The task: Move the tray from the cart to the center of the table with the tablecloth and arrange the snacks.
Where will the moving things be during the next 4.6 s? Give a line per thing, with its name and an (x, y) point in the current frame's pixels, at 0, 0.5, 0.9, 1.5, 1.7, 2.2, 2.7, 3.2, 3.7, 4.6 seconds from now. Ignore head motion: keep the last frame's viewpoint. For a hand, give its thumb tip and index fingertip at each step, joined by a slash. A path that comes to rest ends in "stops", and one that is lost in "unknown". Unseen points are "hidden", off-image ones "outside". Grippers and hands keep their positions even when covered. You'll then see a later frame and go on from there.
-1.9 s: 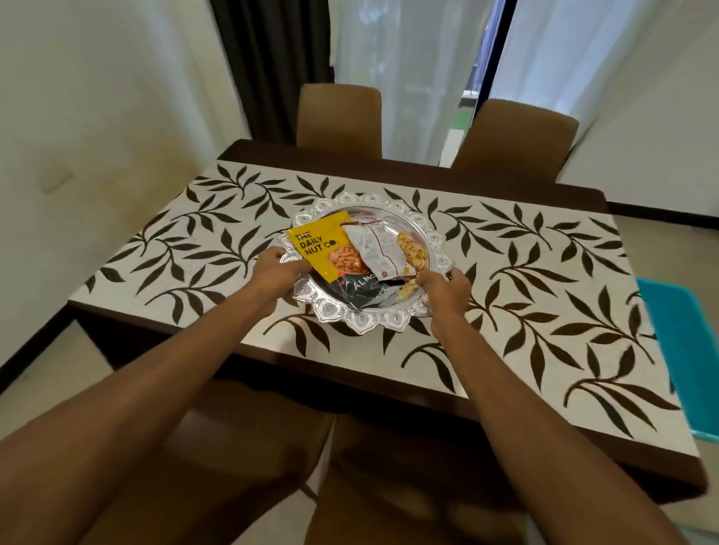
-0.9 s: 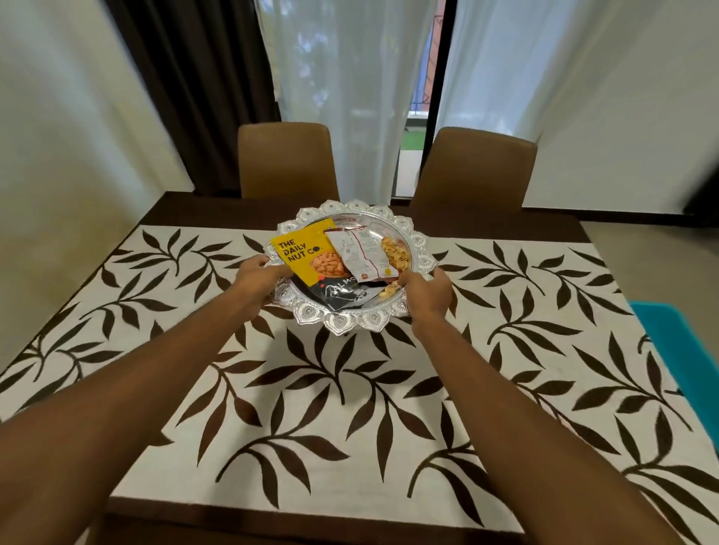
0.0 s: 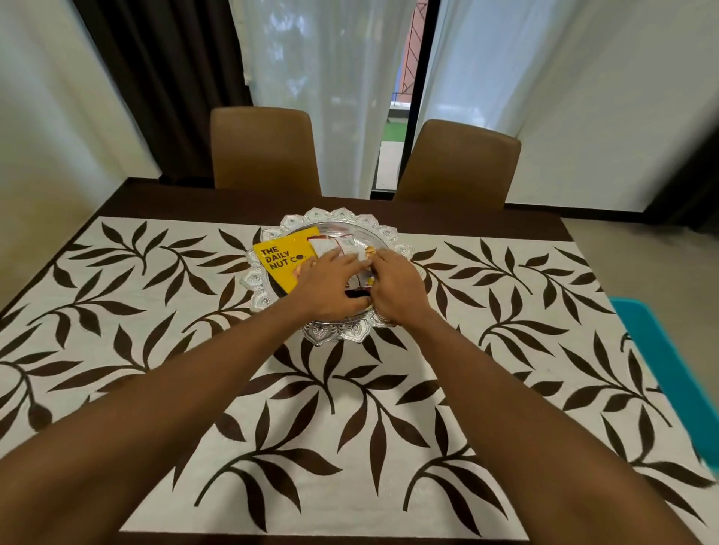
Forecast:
yellow almond pouch: (289, 260) (267, 248) (264, 250) (274, 248) (275, 249) stops
white and red snack packet: (336, 249) (316, 264) (313, 248) (332, 259) (332, 249) (325, 258) stops
handful of loose nuts: (370, 256) (369, 256) (366, 298) (363, 299) (366, 297) (363, 284) (362, 287) (366, 295) (366, 286) hidden
left hand: (369, 296)/(370, 258) (309, 298)/(334, 277) (340, 292)/(338, 275) (325, 301)/(335, 291) (349, 290)/(351, 270) (367, 298)/(365, 286) (363, 305)/(344, 314) (381, 304)/(362, 294) (385, 301)/(372, 309) (399, 217)/(382, 253)
right hand: (376, 277)/(370, 263) (372, 276)/(369, 274) (355, 258)/(353, 247) (362, 278)/(357, 279) (365, 264)/(361, 262) (361, 288)/(364, 293) (353, 288)/(371, 299) (357, 244)/(372, 270) (359, 245)/(371, 273) (375, 237)/(364, 243)

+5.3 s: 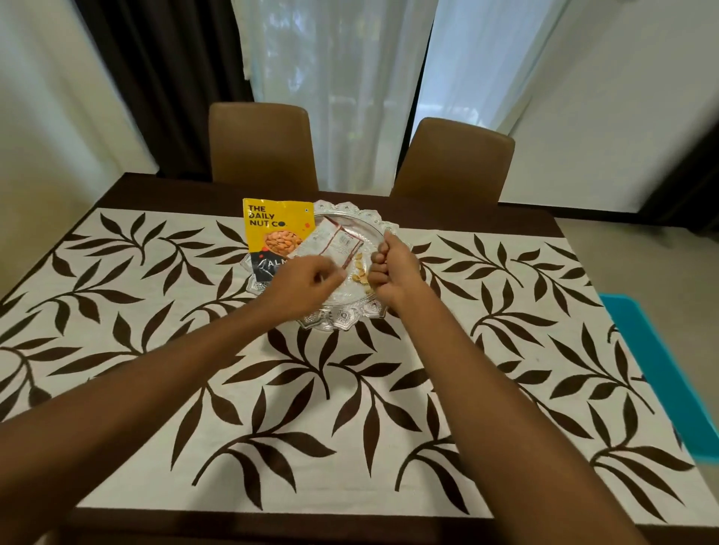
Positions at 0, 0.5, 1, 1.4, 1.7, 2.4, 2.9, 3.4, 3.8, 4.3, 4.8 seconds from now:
handful of loose nuts: (362, 274) (362, 274) (368, 281) (372, 285) hidden hidden hidden hidden hidden hidden hidden
left hand: (346, 271)/(338, 284) (331, 304)/(341, 300) (387, 252)/(394, 232) (378, 268)/(368, 254) (384, 272)/(369, 278) (382, 276)/(369, 300) (379, 224)/(367, 259) (423, 253)/(405, 277) (367, 245)/(362, 257) (341, 294)/(329, 310) (362, 263)/(340, 288)
right hand: (384, 235)/(382, 249) (367, 238)/(370, 269) (377, 240)/(375, 248) (414, 238)/(408, 260) (405, 244)/(399, 272) (403, 245)/(397, 272) (405, 239)/(399, 266) (393, 262)/(375, 260) (379, 244)/(383, 261) (360, 246)/(365, 277) (382, 241)/(378, 262)

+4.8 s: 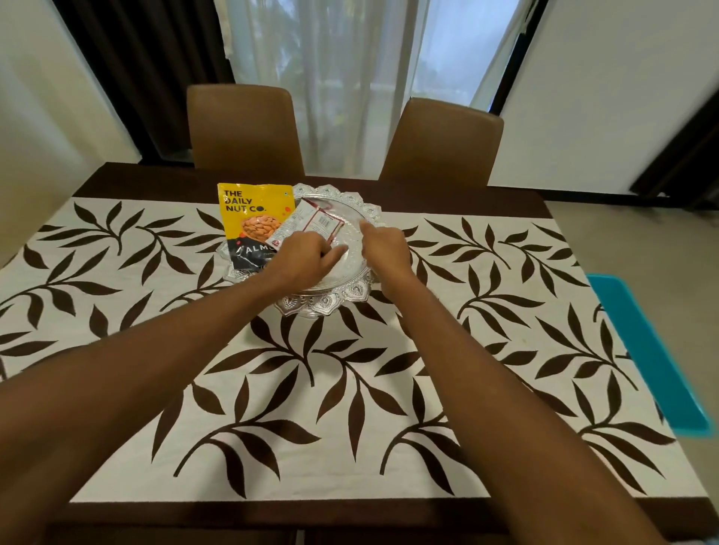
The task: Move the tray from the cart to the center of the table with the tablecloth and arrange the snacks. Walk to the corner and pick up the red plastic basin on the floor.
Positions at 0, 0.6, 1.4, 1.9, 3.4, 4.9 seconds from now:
yellow almond pouch: (255, 226) (255, 226) (255, 226) (255, 226) (280, 231) hidden
white and red snack packet: (307, 225) (307, 225) (307, 225) (307, 225) (333, 242) hidden
left hand: (345, 246)/(322, 272) (400, 209)/(387, 236) (365, 259)/(373, 255) (374, 261)/(375, 251) (339, 268)/(325, 241) outside
right hand: (364, 223)/(361, 244) (381, 231)/(377, 238) (384, 225)/(384, 254) (385, 229)/(384, 256) (378, 243)/(380, 274) outside

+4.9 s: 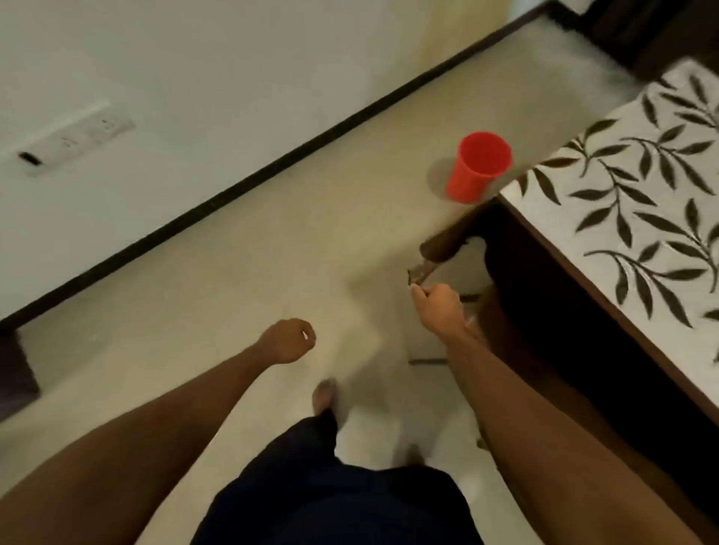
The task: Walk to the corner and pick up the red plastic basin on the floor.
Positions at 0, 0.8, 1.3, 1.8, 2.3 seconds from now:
left hand: (310, 341)/(311, 344) (341, 158)/(341, 166) (437, 99)/(433, 106) (484, 110)/(482, 113) (482, 138)/(478, 132)
right hand: (415, 288)/(417, 311) (394, 151)/(401, 160) (484, 117)/(480, 121) (504, 125)/(495, 134) (489, 156)/(484, 162)

